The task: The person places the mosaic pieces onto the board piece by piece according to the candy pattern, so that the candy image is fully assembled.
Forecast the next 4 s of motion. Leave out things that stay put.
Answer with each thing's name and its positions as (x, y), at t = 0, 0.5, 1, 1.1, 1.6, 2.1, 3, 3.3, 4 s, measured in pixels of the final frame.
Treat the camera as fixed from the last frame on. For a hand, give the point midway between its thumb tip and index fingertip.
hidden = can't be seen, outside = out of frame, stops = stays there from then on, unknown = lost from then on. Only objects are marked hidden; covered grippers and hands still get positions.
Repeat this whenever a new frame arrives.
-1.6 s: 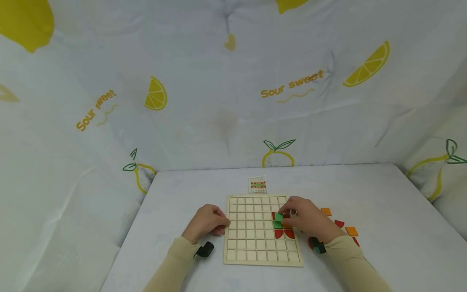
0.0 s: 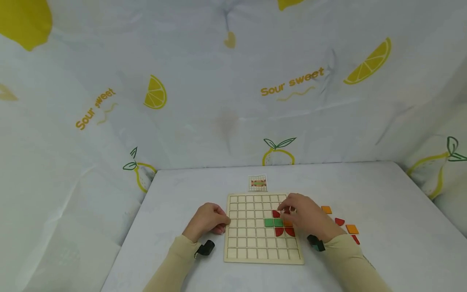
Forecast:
green square tile: (321, 231) (321, 231) (319, 229) (319, 228) (320, 229) (307, 220) (264, 218) (260, 222) (259, 222)
right hand: (285, 218) (320, 226) (325, 230) (324, 230) (327, 232) (314, 225) (269, 221) (266, 225) (266, 225)

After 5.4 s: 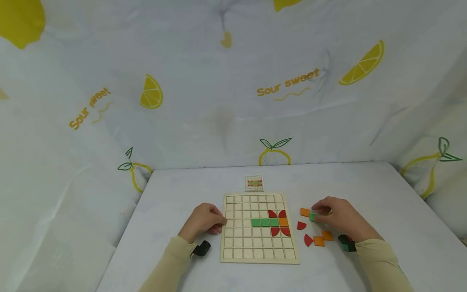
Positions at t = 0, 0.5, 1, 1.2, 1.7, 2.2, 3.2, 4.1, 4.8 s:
green square tile: (314, 217) (313, 217) (313, 216) (313, 217) (314, 216) (292, 210) (247, 220) stops
right hand: (320, 217) (323, 218) (321, 217) (321, 218) (321, 219) (299, 214) (253, 223) (253, 224) (314, 208)

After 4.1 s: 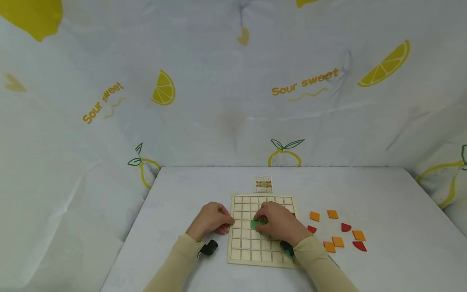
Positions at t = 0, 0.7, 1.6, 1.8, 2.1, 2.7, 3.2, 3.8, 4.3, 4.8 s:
orange square tile: (333, 214) hidden (333, 214) (332, 214) (326, 212) (292, 209) (277, 212) (273, 215) stops
right hand: (261, 226) (325, 213) (342, 216) (342, 217) (335, 215) (299, 212) (284, 215) (281, 217) (280, 217) (310, 215)

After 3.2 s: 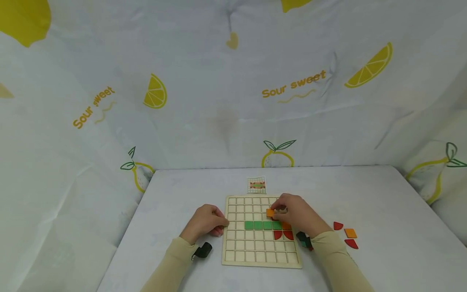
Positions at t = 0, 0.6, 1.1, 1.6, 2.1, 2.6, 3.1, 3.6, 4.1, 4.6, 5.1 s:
orange square tile: (350, 233) (350, 233) (350, 233) (350, 233) (350, 233) (351, 233) (350, 232) (337, 223) (295, 220) (274, 231) (270, 233)
right hand: (277, 215) (274, 218) (274, 217) (303, 215) (351, 226) (359, 233) (359, 234) (345, 224) (303, 222) (282, 234) (277, 238)

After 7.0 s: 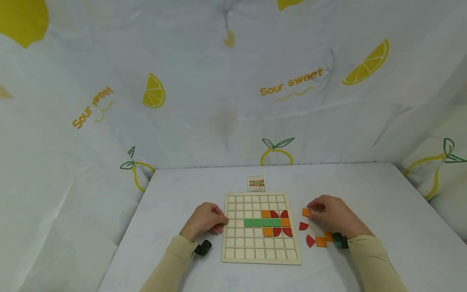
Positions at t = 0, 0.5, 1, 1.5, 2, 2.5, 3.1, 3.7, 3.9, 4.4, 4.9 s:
orange square tile: (306, 213) (307, 212) (301, 211) (272, 206) (258, 212) stops
right hand: (315, 214) (315, 215) (307, 215) (279, 210) (265, 215) (264, 214) (263, 215) (288, 218) (308, 225) (335, 239) (336, 239)

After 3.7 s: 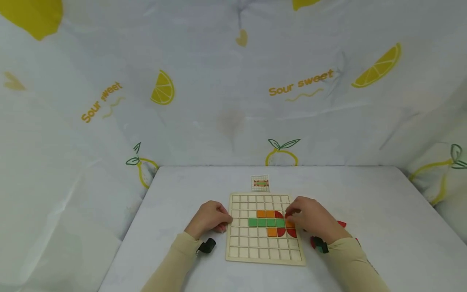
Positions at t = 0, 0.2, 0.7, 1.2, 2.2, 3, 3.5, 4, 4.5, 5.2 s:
orange square tile: (334, 239) (334, 239) (334, 239) (333, 238) (289, 219) (264, 229) stops
right hand: (292, 219) (313, 227) (340, 242) (340, 241) (295, 224) (271, 233) (270, 236) (271, 236) (270, 236) (287, 227)

